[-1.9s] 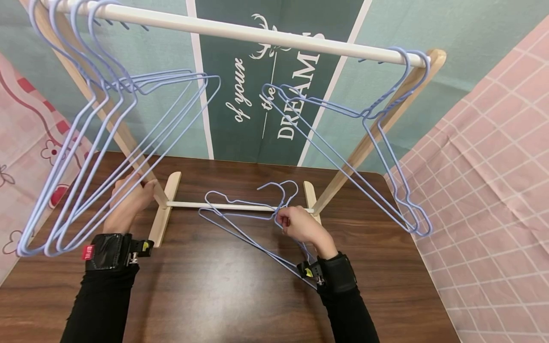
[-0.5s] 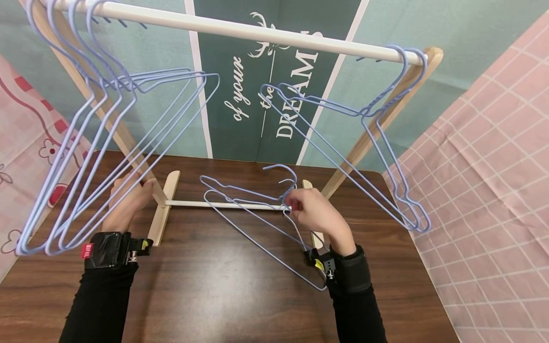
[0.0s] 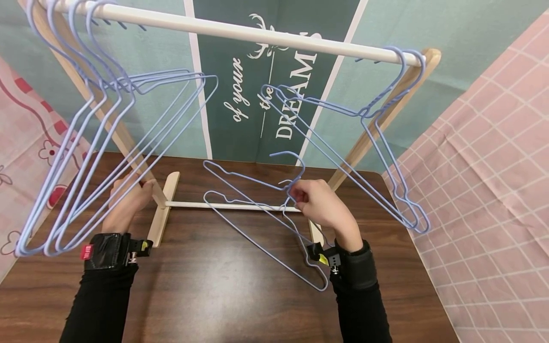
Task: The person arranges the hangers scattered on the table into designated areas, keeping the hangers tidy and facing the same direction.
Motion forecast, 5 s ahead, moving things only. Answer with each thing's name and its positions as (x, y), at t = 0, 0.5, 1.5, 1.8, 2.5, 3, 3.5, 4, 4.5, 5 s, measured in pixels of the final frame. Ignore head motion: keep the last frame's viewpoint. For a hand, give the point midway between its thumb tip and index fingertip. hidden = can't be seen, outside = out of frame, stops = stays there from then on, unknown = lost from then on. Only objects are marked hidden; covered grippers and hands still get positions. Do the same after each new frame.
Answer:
light blue wire hanger: (275, 201) (288, 184) (324, 151) (332, 143) (341, 131) (337, 136) (338, 140) (344, 141) stops
right hand: (301, 202) (311, 186) (348, 150) (358, 143) (367, 129) (363, 132) (363, 133) (368, 134) (371, 133) (356, 140)

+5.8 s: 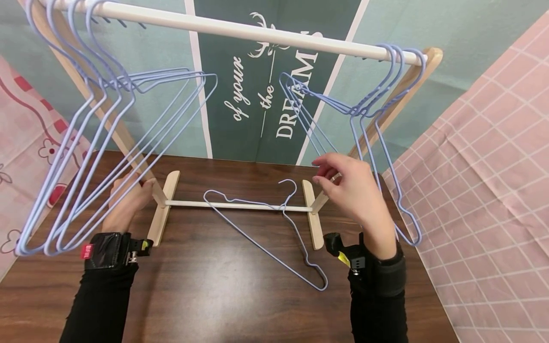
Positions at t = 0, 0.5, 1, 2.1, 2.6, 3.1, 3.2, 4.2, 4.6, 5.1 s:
right hand: (321, 171) (300, 188) (294, 201) (294, 216) (293, 219) (292, 220) (292, 221) (292, 223) (291, 223) (288, 222)

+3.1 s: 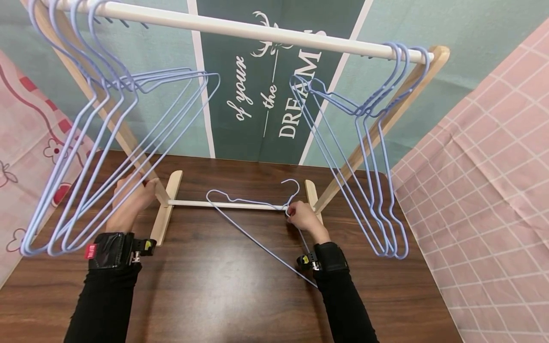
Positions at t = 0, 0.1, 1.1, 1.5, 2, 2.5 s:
light blue wire hanger: (272, 230) (271, 231) (268, 233) (267, 234) (264, 233) (261, 233)

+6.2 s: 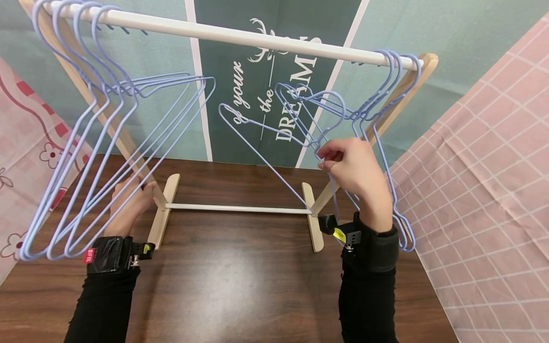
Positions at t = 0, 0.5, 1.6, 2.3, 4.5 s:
light blue wire hanger: (301, 169) (323, 153) (337, 141) (334, 144) (338, 145)
right hand: (327, 160) (349, 141) (362, 129) (361, 132) (295, 210)

